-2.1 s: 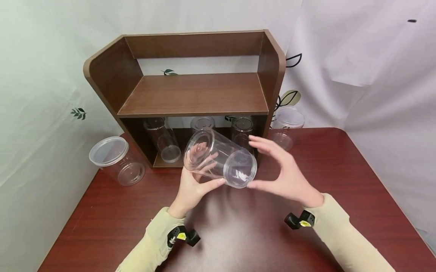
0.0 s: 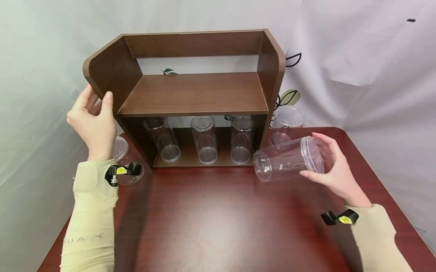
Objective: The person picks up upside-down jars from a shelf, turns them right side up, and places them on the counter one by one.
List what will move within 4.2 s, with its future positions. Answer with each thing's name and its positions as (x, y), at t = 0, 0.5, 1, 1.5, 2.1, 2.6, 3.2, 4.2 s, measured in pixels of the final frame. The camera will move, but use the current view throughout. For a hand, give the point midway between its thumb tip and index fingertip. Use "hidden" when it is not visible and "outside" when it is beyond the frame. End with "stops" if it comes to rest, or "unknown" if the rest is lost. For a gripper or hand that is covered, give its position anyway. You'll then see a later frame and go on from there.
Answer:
wide clear plastic jar: (289, 159) (313, 150) (327, 135) (320, 129) (317, 129) stops
right hand: (309, 154) (331, 141) (340, 123) (330, 116) (334, 110) (340, 98) (335, 96) (267, 136)

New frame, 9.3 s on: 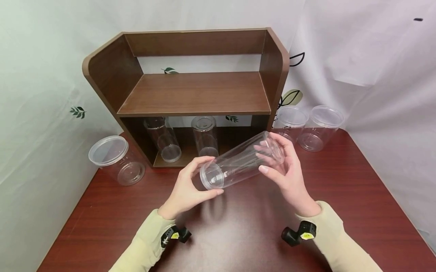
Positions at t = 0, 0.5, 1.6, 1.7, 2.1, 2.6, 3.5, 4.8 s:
tall clear plastic jar: (242, 162) (236, 161) (168, 167) (161, 167) (143, 167) stops
left hand: (214, 176) (204, 168) (155, 160) (150, 159) (126, 161) (119, 164) (121, 164) (127, 147)
right hand: (263, 151) (263, 154) (286, 108) (284, 105) (283, 92) (274, 86) stops

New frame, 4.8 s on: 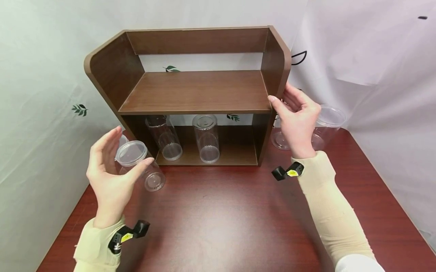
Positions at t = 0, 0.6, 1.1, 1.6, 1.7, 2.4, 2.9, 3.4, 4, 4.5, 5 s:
tall clear plastic jar: (207, 138) (207, 138) (207, 138) (207, 138) (207, 138) (207, 139) (207, 141) (207, 146) (215, 154) (224, 157) (234, 152)
left hand: (128, 145) (173, 146) (190, 144) (196, 137) (196, 136) (200, 136) (200, 140) (200, 147) (205, 156) (211, 160) (179, 148)

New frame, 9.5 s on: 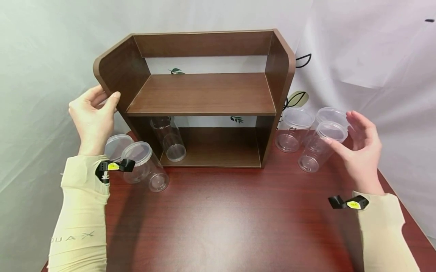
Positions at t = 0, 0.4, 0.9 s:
right hand: (341, 127) (331, 130) unknown

